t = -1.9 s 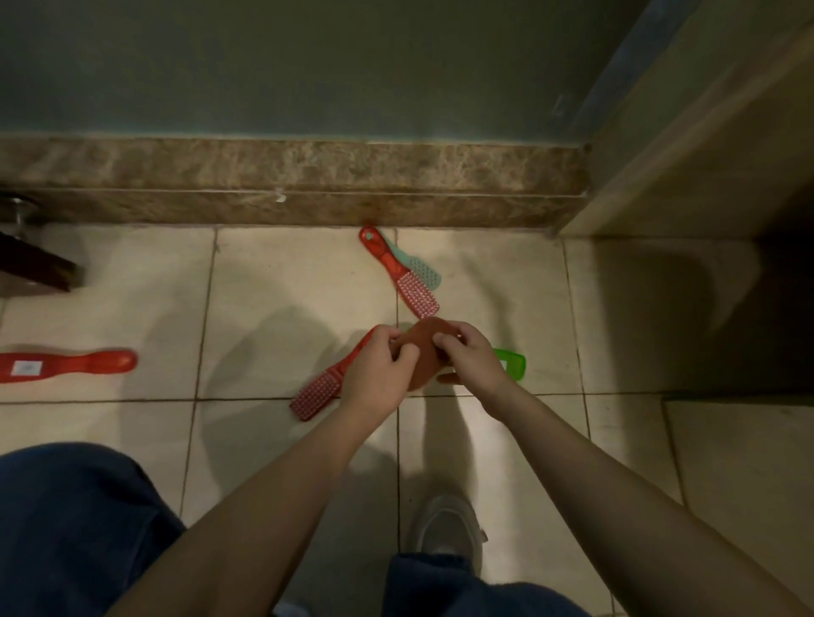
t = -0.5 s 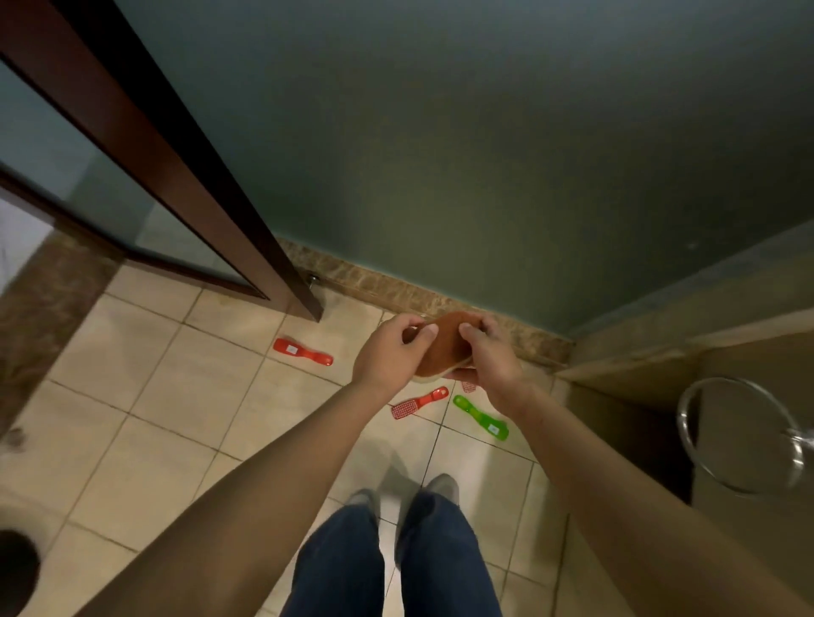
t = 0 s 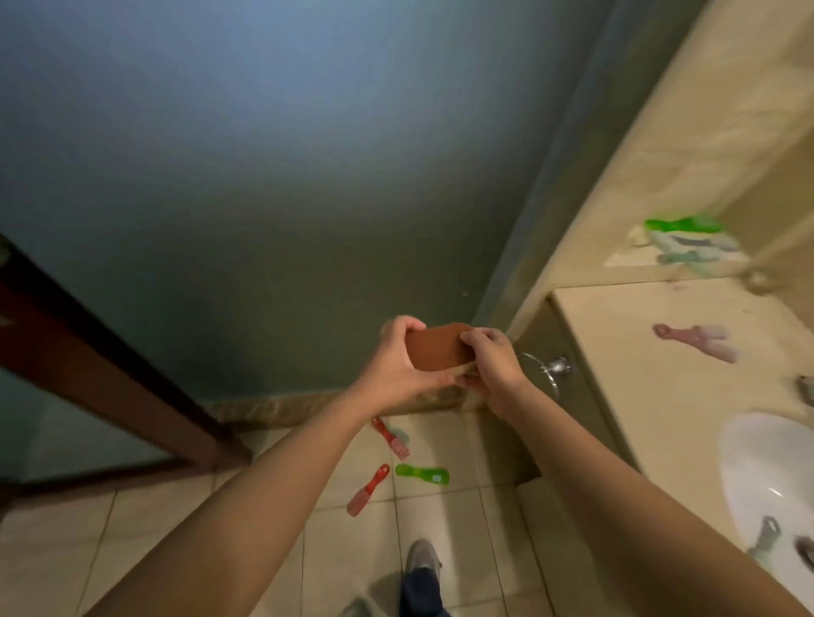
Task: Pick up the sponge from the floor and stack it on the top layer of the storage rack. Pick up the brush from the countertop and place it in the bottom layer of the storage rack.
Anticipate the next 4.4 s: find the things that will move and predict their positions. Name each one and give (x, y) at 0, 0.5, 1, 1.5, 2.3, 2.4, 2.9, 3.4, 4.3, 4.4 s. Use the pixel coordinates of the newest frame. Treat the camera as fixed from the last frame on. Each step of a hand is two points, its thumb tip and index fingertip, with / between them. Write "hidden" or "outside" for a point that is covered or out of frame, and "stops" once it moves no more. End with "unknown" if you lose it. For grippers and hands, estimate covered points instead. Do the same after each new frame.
yellow sponge with brown top: (439, 349) (751, 397) outside hidden hidden hidden hidden hidden hidden hidden
left hand: (459, 376)/(427, 328) (777, 435)/(762, 346) outside unknown
right hand: (465, 333)/(465, 335) outside/(813, 411) outside unknown

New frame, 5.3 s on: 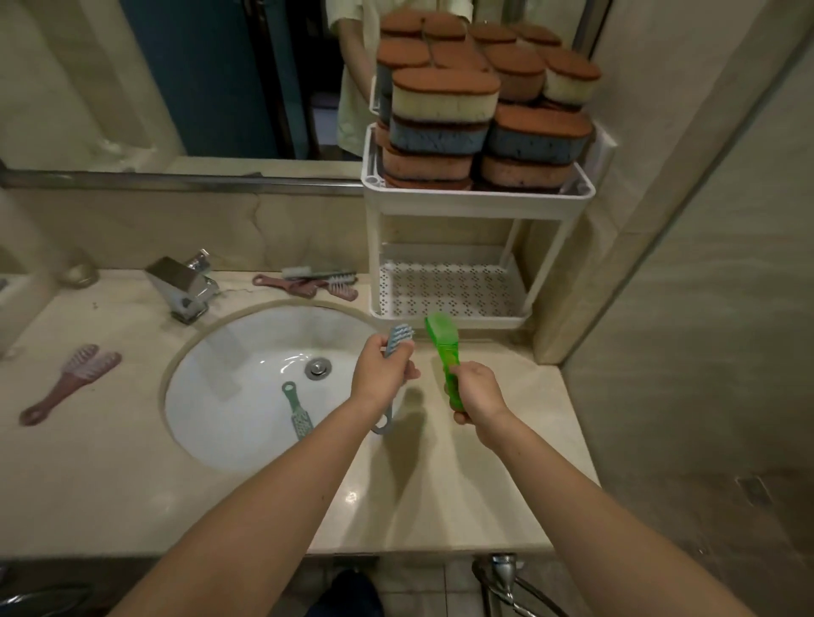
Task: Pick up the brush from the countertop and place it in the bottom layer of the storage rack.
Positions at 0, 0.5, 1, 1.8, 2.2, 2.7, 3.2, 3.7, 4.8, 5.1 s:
bright green brush: (449, 357) (395, 286) (388, 281) (396, 286) stops
small blue brush: (392, 369) (338, 317) (337, 310) (403, 341) (477, 295) (496, 286) (497, 284) (495, 292) stops
left hand: (407, 340)/(402, 346) (346, 286)/(349, 295) (345, 280)/(350, 286) (403, 312)/(410, 316) (464, 286)/(465, 277) (458, 291)/(462, 290) (458, 292)/(460, 288) (404, 319)/(410, 313) (243, 385)/(253, 380) (257, 401)/(264, 397)
right hand: (455, 373)/(454, 378) (404, 309)/(390, 300) (394, 302)/(390, 306) (428, 316)/(420, 323) (478, 302)/(479, 296) (492, 285)/(482, 293) (485, 295)/(482, 295) (425, 312)/(413, 304) (290, 387)/(295, 380) (292, 413)/(306, 406)

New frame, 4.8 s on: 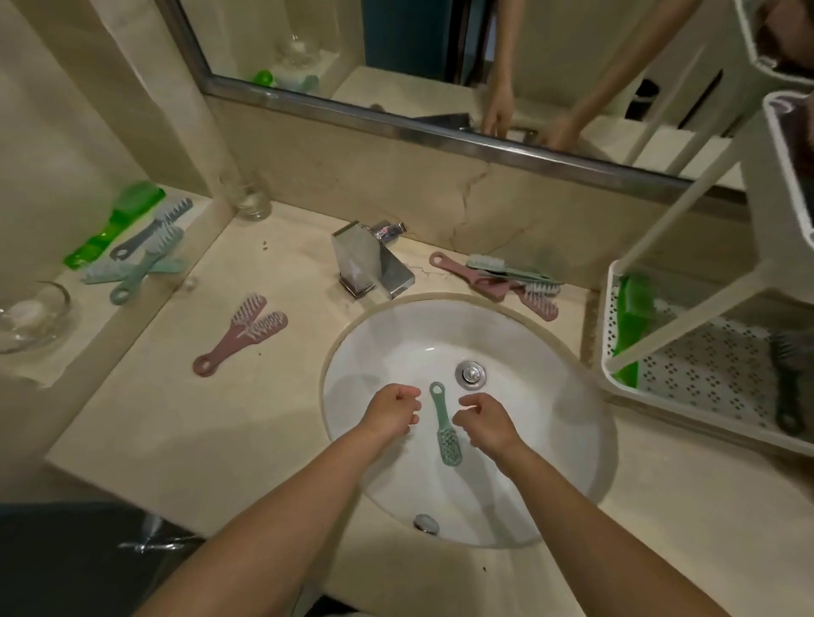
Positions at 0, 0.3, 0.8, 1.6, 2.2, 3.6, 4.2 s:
small mint green brush: (444, 424) (444, 424) (432, 415) (397, 417) (244, 329) (213, 253) (328, 317)
bright green brush: (114, 225) (114, 225) (114, 225) (114, 225) (114, 225) (147, 208) (293, 272)
left hand: (408, 399)/(417, 392) (412, 411)/(418, 405) (407, 422)/(420, 413) (362, 401)/(368, 376) (157, 306)/(163, 285) (119, 224)/(122, 218) (274, 286)/(279, 293)
right hand: (458, 417)/(459, 402) (445, 434)/(456, 425) (438, 448)/(455, 450) (402, 365)/(401, 374) (225, 281)/(232, 295) (201, 237)/(208, 235) (320, 288)/(325, 284)

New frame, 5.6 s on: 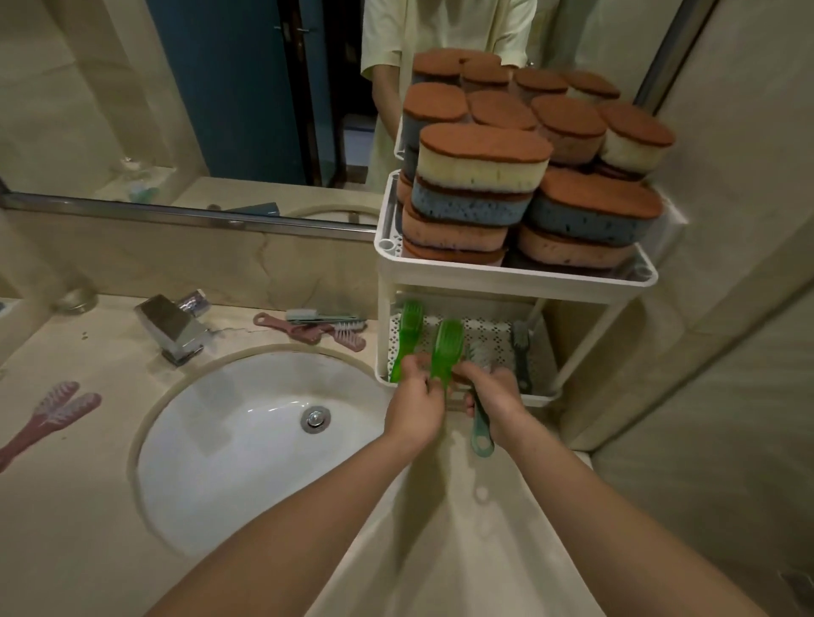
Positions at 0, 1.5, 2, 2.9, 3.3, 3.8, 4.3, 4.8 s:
small mint green brush: (482, 420) (475, 330) (508, 337) (506, 350) stops
bright green brush: (443, 360) (427, 338) stops
small blue brush: (337, 326) (337, 326) (337, 326) (337, 326) (337, 326) (337, 326) (310, 307) (285, 310)
small mint green brush: (320, 317) (320, 317) (320, 317) (320, 317) (320, 317) (320, 317) (338, 317) (324, 323)
left hand: (435, 376)/(430, 358) (455, 379)/(443, 367) (462, 375)/(447, 363) (363, 393)/(386, 393) (282, 351)/(300, 340) (317, 314)/(321, 306) (287, 311)/(290, 311) (274, 319)/(275, 322)
right hand: (454, 368)/(461, 372) (468, 342)/(470, 325) (473, 363)/(493, 332) (411, 382)/(397, 386) (316, 368)/(314, 342) (343, 327)/(348, 317) (343, 323)/(348, 307) (323, 330)/(320, 324)

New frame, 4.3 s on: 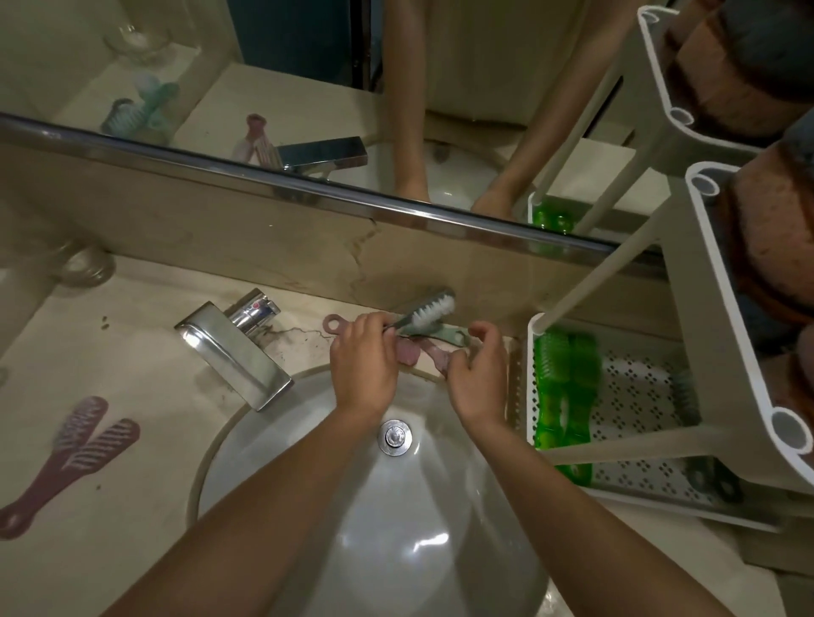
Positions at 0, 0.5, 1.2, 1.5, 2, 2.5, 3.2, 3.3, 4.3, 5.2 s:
small blue brush: (413, 319) (379, 320) (375, 324) (413, 407) (580, 563) (672, 462) (667, 415) (665, 414) (751, 591) hidden
small mint green brush: (449, 335) (422, 332) (438, 341) (488, 459) (708, 615) (771, 502) (718, 445) (724, 447) (794, 609) hidden
left hand: (387, 328)/(387, 325) (367, 337)/(366, 337) (365, 345)/(366, 346) (398, 420)/(400, 434) (542, 576)/(555, 587) (659, 507)/(656, 458) (659, 449)/(649, 432) (658, 448)/(647, 435) outside outside
right hand: (463, 354)/(469, 327) (426, 349)/(418, 336) (448, 357)/(439, 335) (487, 456)/(488, 432) (665, 594)/(676, 595) (744, 526)/(728, 468) (712, 450)/(682, 439) (717, 450)/(688, 441) outside outside

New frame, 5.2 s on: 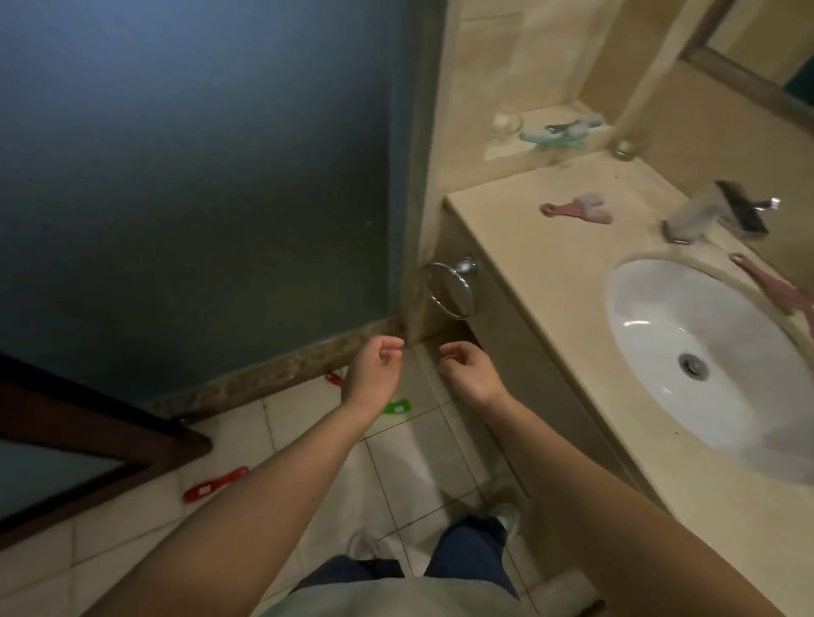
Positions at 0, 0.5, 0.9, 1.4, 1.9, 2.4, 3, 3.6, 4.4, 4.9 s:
red brush: hidden hidden (334, 397) (334, 397) (339, 430) (342, 434) (324, 412) (276, 401) outside outside
bright green brush: (394, 407) (394, 407) (394, 407) (394, 407) (376, 408) (380, 416) (351, 391) (321, 361) (114, 562) outside
left hand: (394, 352)/(406, 344) (302, 372)/(307, 360) (308, 368)/(309, 358) (337, 403)/(336, 396) (346, 429)/(341, 422) (341, 437)/(341, 433) (315, 404)/(321, 405) (258, 387)/(269, 390) outside outside
right hand: (442, 364)/(439, 351) (354, 356)/(351, 346) (354, 334)/(348, 328) (373, 381)/(370, 374) (370, 410)/(370, 402) (363, 414)/(364, 405) (329, 390)/(334, 390) (291, 347)/(294, 361) outside/(80, 614) outside

